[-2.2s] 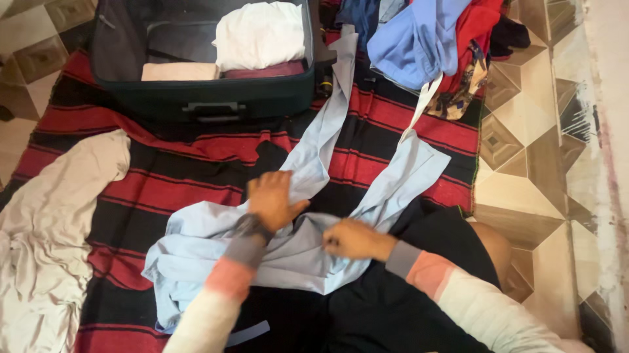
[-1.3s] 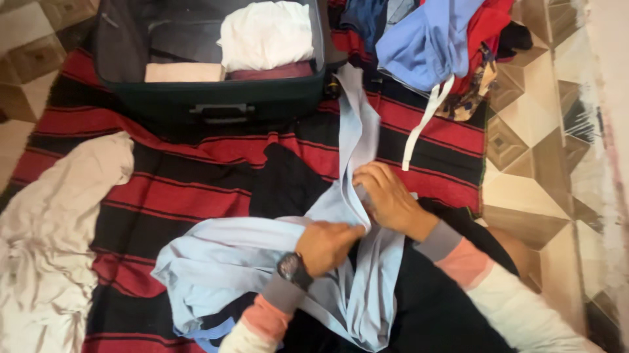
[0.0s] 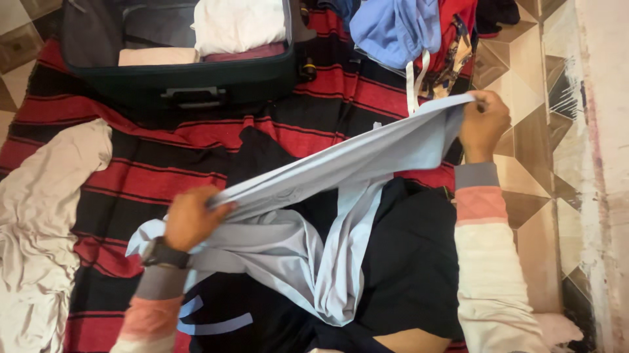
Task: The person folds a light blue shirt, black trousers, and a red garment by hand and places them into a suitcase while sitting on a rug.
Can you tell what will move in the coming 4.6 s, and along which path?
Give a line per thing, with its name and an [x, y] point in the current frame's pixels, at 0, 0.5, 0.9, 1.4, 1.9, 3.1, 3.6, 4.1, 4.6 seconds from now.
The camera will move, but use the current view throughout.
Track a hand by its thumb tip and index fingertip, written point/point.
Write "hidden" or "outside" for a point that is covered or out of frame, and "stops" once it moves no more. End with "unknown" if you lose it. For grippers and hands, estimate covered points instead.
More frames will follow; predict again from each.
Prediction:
light blue shirt: [300, 211] [295, 210] [297, 194] [297, 176] [294, 174] [296, 179] [291, 179] [282, 183] [276, 182]
left hand: [235, 207]/[223, 200] [133, 236]/[129, 234] [119, 139]/[114, 148] [172, 123]/[163, 123] [300, 221]/[301, 195] [310, 205]/[307, 205] [184, 185]/[180, 185] [159, 182]/[147, 185] [111, 152]/[86, 150]
right hand: [474, 99]/[471, 95] [542, 123]/[540, 129] [496, 117]/[507, 118] [442, 116]/[449, 106] [452, 158]/[469, 150] [409, 161]/[410, 161] [378, 169]/[373, 155] [346, 179]/[347, 170] [345, 179]/[347, 169]

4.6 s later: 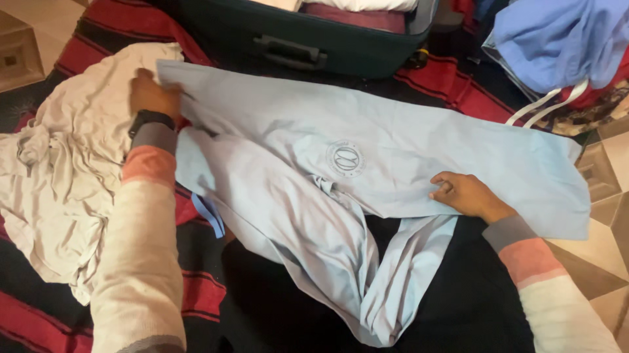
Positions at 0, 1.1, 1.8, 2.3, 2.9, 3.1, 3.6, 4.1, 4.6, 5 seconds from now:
light blue shirt: [354, 176] [401, 182] [385, 165] [375, 160] [395, 170] [403, 168] [433, 197] [398, 176] [364, 169] [371, 168]
left hand: [177, 84]/[150, 73] [272, 172]/[271, 168] [334, 123]/[327, 103] [323, 116]/[321, 96] [360, 148]/[356, 134] [360, 163]/[345, 151] [297, 192]/[294, 182] [333, 106]/[327, 98] [344, 134]/[340, 117] [346, 132]/[344, 115]
right hand: [431, 197]/[433, 185] [611, 202]/[589, 182] [512, 190]/[524, 183] [534, 190]/[536, 193] outside outside outside [620, 174]/outside [566, 174]/[573, 156] [616, 187]/outside

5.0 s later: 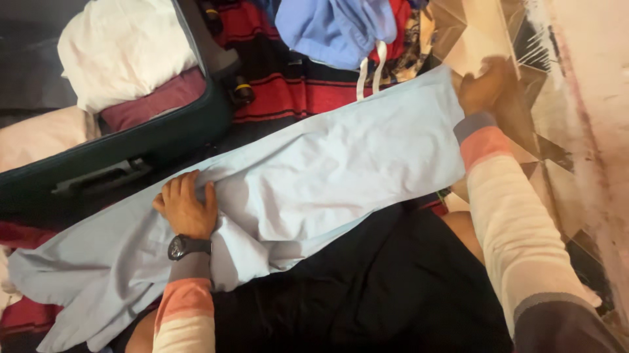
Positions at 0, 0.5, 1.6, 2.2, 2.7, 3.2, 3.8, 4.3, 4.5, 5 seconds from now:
light blue shirt: [260, 196] [262, 189] [258, 190] [261, 191] [259, 190] [260, 191] [262, 193] [258, 185] [268, 166] [254, 192]
left hand: [211, 183]/[197, 171] [310, 242]/[302, 211] [322, 230]/[316, 219] [316, 230]/[313, 221] [309, 232]/[306, 213] [324, 246]/[312, 239] [306, 252]/[301, 242] [123, 272]/[72, 286] [123, 274]/[92, 279] outside
right hand: [471, 74]/[483, 62] [428, 130]/[443, 124] [445, 93]/[452, 96] [457, 115]/[449, 112] [478, 91]/[473, 89] [479, 112]/[487, 108] [428, 112]/[440, 87] [397, 106]/[400, 79] [368, 151]/[362, 121] [328, 219]/[318, 196]

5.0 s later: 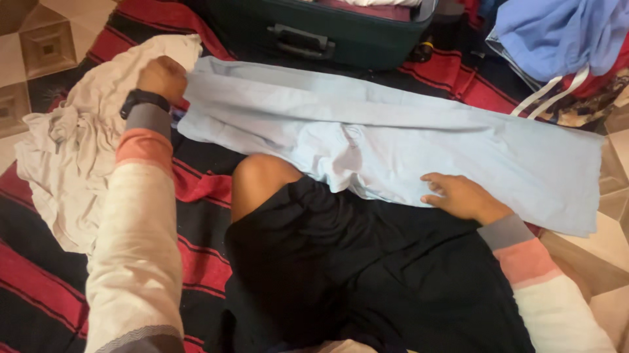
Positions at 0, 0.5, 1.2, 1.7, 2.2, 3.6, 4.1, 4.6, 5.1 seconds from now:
light blue shirt: [378, 142] [371, 138] [364, 144] [370, 147] [380, 151] [376, 147] [368, 155] [382, 157] [387, 157]
left hand: [181, 77]/[181, 75] [218, 89]/[223, 82] [217, 68]/[201, 46] [216, 133]/[205, 139] [203, 124]/[202, 123] [375, 210]/[365, 205] [369, 123]/[372, 111] [375, 137]/[382, 117] [380, 153]/[389, 128]
right hand: [423, 200]/[422, 180] [416, 191]/[417, 174] [418, 194]/[419, 180] [349, 210]/[344, 178] [363, 212]/[352, 194] [403, 214]/[398, 195] [557, 174]/[560, 168] [576, 161]/[580, 156] [578, 191]/[602, 195]

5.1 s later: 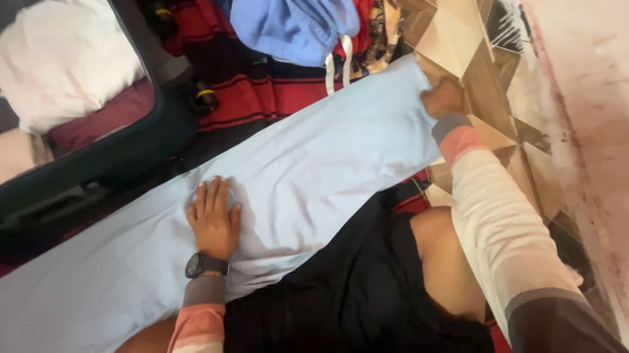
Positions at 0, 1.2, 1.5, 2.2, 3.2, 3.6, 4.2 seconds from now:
light blue shirt: [251, 196] [193, 242] [195, 210] [197, 206] [229, 191] [237, 206] [279, 179]
left hand: [236, 207]/[224, 180] [314, 266]/[310, 243] [205, 266]/[187, 257] [31, 348]/outside [118, 256]/[83, 271] [99, 247]/[86, 234] [261, 182]/[240, 170]
right hand: [422, 92]/[439, 83] [334, 150]/[333, 127] [364, 129]/[373, 121] [349, 123]/[361, 118] [221, 268]/[203, 234] [241, 288]/[227, 291] [292, 328]/[274, 305]

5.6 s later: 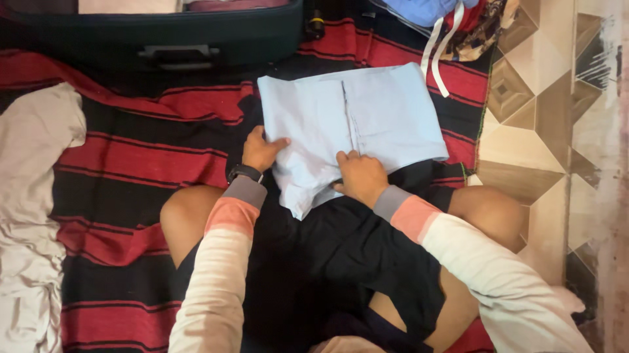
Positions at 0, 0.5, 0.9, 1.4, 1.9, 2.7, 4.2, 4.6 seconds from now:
light blue shirt: [349, 127] [348, 128] [352, 134] [346, 131] [351, 126] [343, 124] outside outside
left hand: [287, 140]/[273, 134] [290, 137]/[268, 125] [317, 215]/[312, 211] [284, 141]/[270, 135] [319, 197]/[318, 143] [266, 124]/[253, 125] outside outside
right hand: [337, 187]/[346, 164] [366, 195]/[355, 166] [352, 153]/[355, 143] [341, 87]/[347, 75] [368, 196]/[360, 184] [397, 108]/[402, 98] outside unknown

